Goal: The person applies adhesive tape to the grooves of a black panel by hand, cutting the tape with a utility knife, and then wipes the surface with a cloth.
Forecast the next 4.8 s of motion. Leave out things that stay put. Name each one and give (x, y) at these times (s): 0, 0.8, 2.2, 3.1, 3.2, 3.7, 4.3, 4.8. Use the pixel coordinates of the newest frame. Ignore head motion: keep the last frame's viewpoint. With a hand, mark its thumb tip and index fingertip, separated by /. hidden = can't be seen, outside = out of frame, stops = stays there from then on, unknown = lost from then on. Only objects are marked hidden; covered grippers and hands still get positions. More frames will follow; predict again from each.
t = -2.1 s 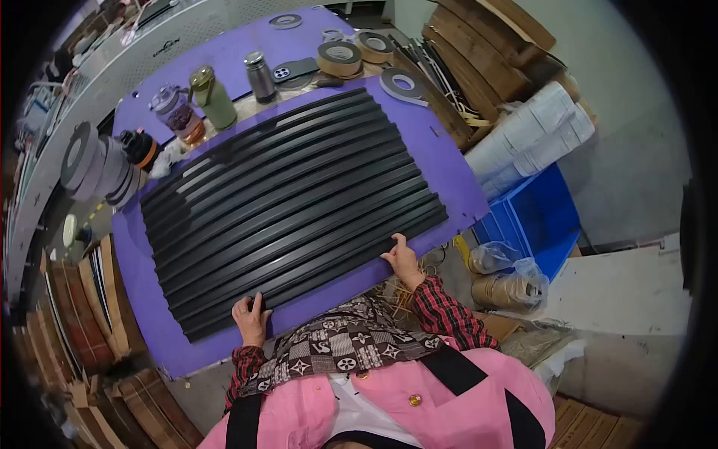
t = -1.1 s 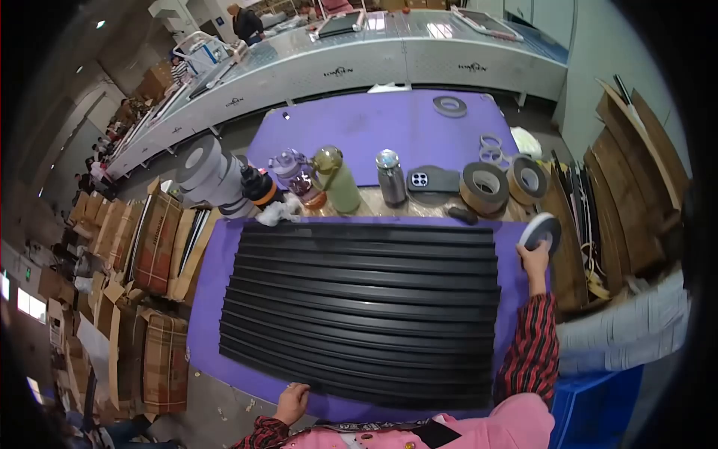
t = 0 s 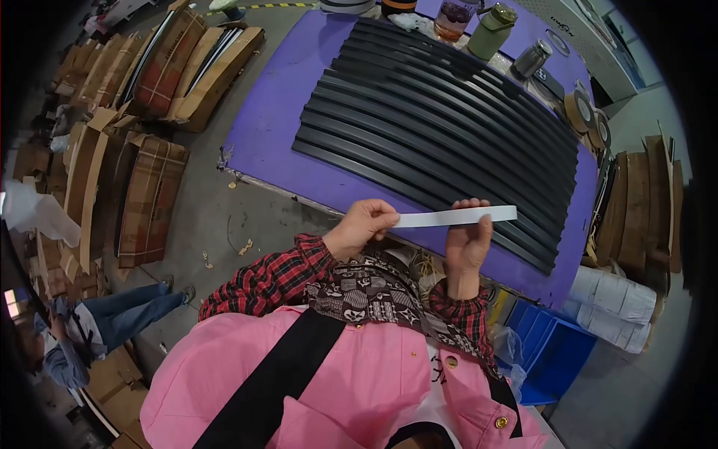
black foam tape roll with white backing: (482, 214) (516, 241) (581, 293) (574, 267) stops
utility knife with dark wrapped handle: (570, 116) (570, 116) (570, 116) (570, 116) (570, 116) (556, 111) (549, 294) (545, 286)
left hand: (395, 213)/(394, 216) (295, 140)/(292, 141) (459, 229)/(482, 226) (502, 250)/(517, 243) (501, 251)/(516, 245) (501, 254)/(517, 243) (521, 265)/(534, 263) (536, 270)/(548, 269)
right hand: (487, 219)/(484, 204) (479, 222)/(497, 230) (566, 275)/(575, 283) (568, 203)/(570, 199) (563, 166)/(565, 163) (558, 115)/(559, 114) (546, 292)/(553, 291) (542, 289)/(546, 289)

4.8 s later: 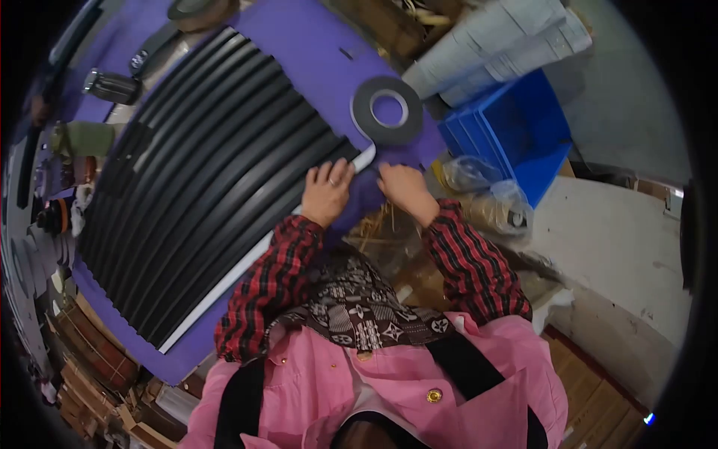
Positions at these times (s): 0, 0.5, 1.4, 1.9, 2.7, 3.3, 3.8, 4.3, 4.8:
black foam tape roll with white backing: (387, 110) (387, 110) (309, 179) (297, 206) (278, 218) (272, 188) (252, 197) (409, 101) (382, 88)
utility knife with dark wrapped handle: (379, 174) (292, 68) (298, 70) stops
long black plastic strip: (260, 245) (260, 245) (248, 244) (254, 245) (265, 265) stops
left hand: (344, 187)/(352, 168) (342, 190)/(353, 163) (266, 243)/(256, 229) (207, 321)/(191, 316) (154, 350)/(156, 347) (151, 333)/(151, 332) (180, 298)/(177, 292) (248, 249)/(245, 229) (247, 245)/(245, 226)
right hand: (380, 182)/(387, 172) (299, 82)/(311, 50) (306, 222)/(300, 192) (294, 240)/(291, 222) (258, 233)/(262, 214) (249, 224)/(265, 209) (241, 234)/(243, 211) (366, 118)/(387, 106) (355, 118)/(373, 96)

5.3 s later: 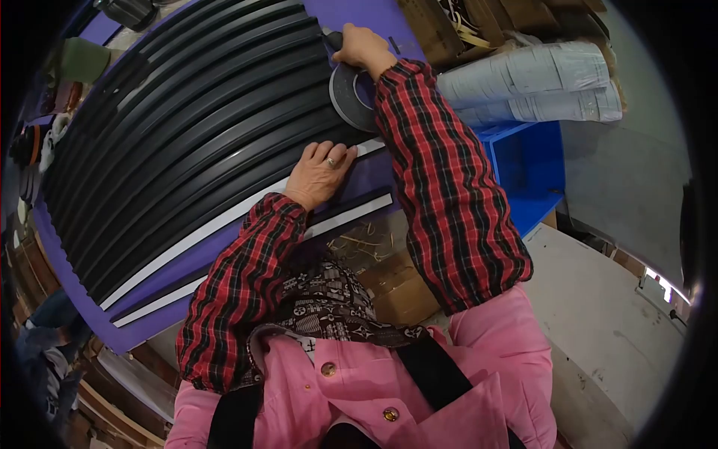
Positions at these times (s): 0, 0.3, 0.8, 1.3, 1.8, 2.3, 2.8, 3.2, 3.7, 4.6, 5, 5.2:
black foam tape roll with white backing: (357, 95) (357, 95) (357, 95) (357, 95) (434, 128) (501, 56) (390, 64) (390, 64) (390, 51) (372, 105) (127, 195) (132, 208)
utility knife with dark wrapped handle: (334, 40) (444, 25) (380, 149) (338, 32) stops
long black plastic strip: (230, 214) (230, 214) (230, 214) (230, 214) (230, 214) (230, 214) (230, 214) (230, 214) (230, 214) (237, 198) (247, 214) (247, 214)
left hand: (339, 166)/(353, 149) (338, 169)/(358, 150) (341, 167)/(359, 149) (342, 165)/(357, 149) (342, 168)/(359, 150) (343, 166)/(359, 149) (341, 167)/(357, 149) (343, 169)/(361, 147) (342, 168)/(362, 148) (193, 227)/(187, 223) (138, 245)/(144, 232) (119, 272)/(122, 263)
right hand: (338, 53)/(348, 34) (445, 15)/(451, 15) (376, 152)/(388, 150) (330, 44)/(346, 29) (398, 123)/(425, 126) (484, 33)/(482, 42) (447, 120)/(455, 104) (425, 86)/(431, 72) (420, 62)/(412, 63) (391, 121)/(380, 91) (128, 214)/(128, 179) (137, 219)/(135, 183)

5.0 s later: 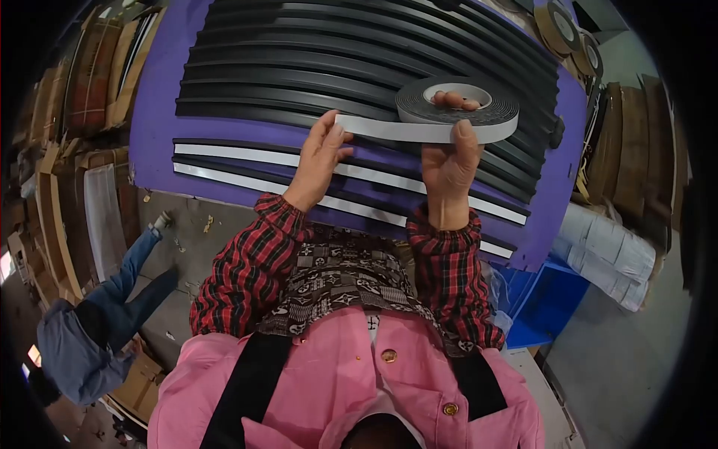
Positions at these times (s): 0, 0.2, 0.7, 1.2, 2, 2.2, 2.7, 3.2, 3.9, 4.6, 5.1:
black foam tape roll with white backing: (458, 109) (433, 114) (490, 174) (485, 173) (484, 170) (496, 176) (569, 214) (574, 197) (572, 199) (576, 207) (568, 197)
utility knife with dark wrapped handle: (555, 131) (555, 131) (555, 131) (555, 131) (555, 131) (555, 131) (555, 131) (555, 131) (557, 207) (553, 207) (542, 193)
long black plastic strip: (353, 169) (353, 169) (353, 169) (353, 169) (353, 169) (353, 169) (353, 169) (379, 181) (496, 232) stops
left hand: (338, 127)/(347, 120) (285, 125)/(295, 121) (175, 106)/(176, 105) (175, 104)/(175, 102) (180, 94)/(174, 96) (423, 158)/(433, 149) (422, 163)/(447, 156) (478, 209)/(492, 192) (506, 207)/(522, 194) (468, 179)/(491, 174) (511, 201)/(526, 199)
right hand: (461, 127)/(472, 104) (453, 137)/(461, 107) (448, 158)/(478, 158) (437, 154)/(463, 155) (432, 155)/(460, 150) (479, 167)/(489, 153) (543, 197)/(554, 202) (576, 171)/(584, 175) (558, 212)/(557, 206) (548, 200)/(562, 206) (542, 197)/(555, 195)

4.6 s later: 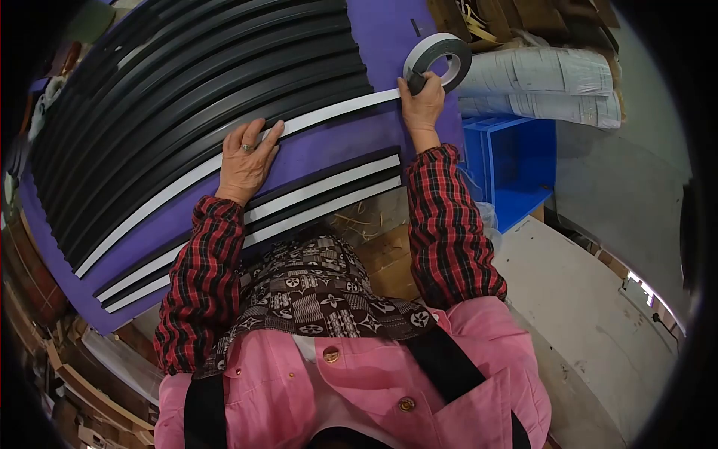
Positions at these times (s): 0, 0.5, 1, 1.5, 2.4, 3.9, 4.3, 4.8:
black foam tape roll with white backing: (438, 63) (419, 60) (423, 58) (423, 58) (450, 75) (290, 92) (278, 101) (264, 97)
utility knife with dark wrapped handle: (416, 83) (392, 78) (379, 110) (391, 22) (362, 2) stops
long black plastic strip: (213, 164) (213, 164) (213, 164) (213, 164) (218, 159) (246, 190) stops
left hand: (271, 147)/(283, 125) (343, 123)/(359, 107) (348, 122)/(365, 101) (351, 123)/(364, 101) (250, 124)/(247, 110) (72, 255)/(73, 252) (71, 254)/(72, 253) (116, 188)/(114, 183)
right hand: (400, 81)/(423, 74) (392, 83)/(402, 70) (376, 118)/(390, 115) (382, 26)/(400, 23) (461, 94)/(454, 66) (234, 121)/(272, 115) (220, 126)/(255, 117) (218, 129)/(244, 108)

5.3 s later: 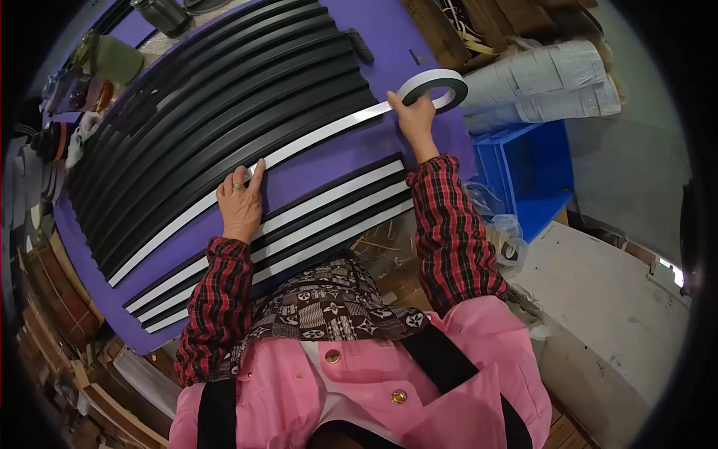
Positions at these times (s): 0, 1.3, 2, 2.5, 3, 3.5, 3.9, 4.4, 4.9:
black foam tape roll with white backing: (432, 92) (414, 83) (414, 83) (414, 83) (471, 68) (240, 131) (176, 180) (270, 122) (267, 133)
utility knife with dark wrapped handle: (360, 46) (394, 129) (384, 118) (357, 27) (355, 39) stops
long black plastic strip: (241, 176) (241, 176) (241, 176) (241, 176) (241, 176) (242, 211) (222, 235) stops
left hand: (249, 189)/(263, 161) (317, 148)/(326, 130) (316, 146)/(326, 130) (316, 146)/(326, 129) (315, 147)/(327, 130) (208, 211)/(205, 212) (143, 245)/(147, 240) (103, 267)/(104, 266) (105, 267)/(106, 268)
right hand: (390, 93)/(405, 90) (390, 137)/(397, 121) (381, 128)/(391, 122) (353, 38)/(369, 20) (449, 59)/(462, 63) (221, 156)/(223, 111) (177, 176)/(177, 138) (241, 147)/(255, 133) (234, 155)/(245, 139)

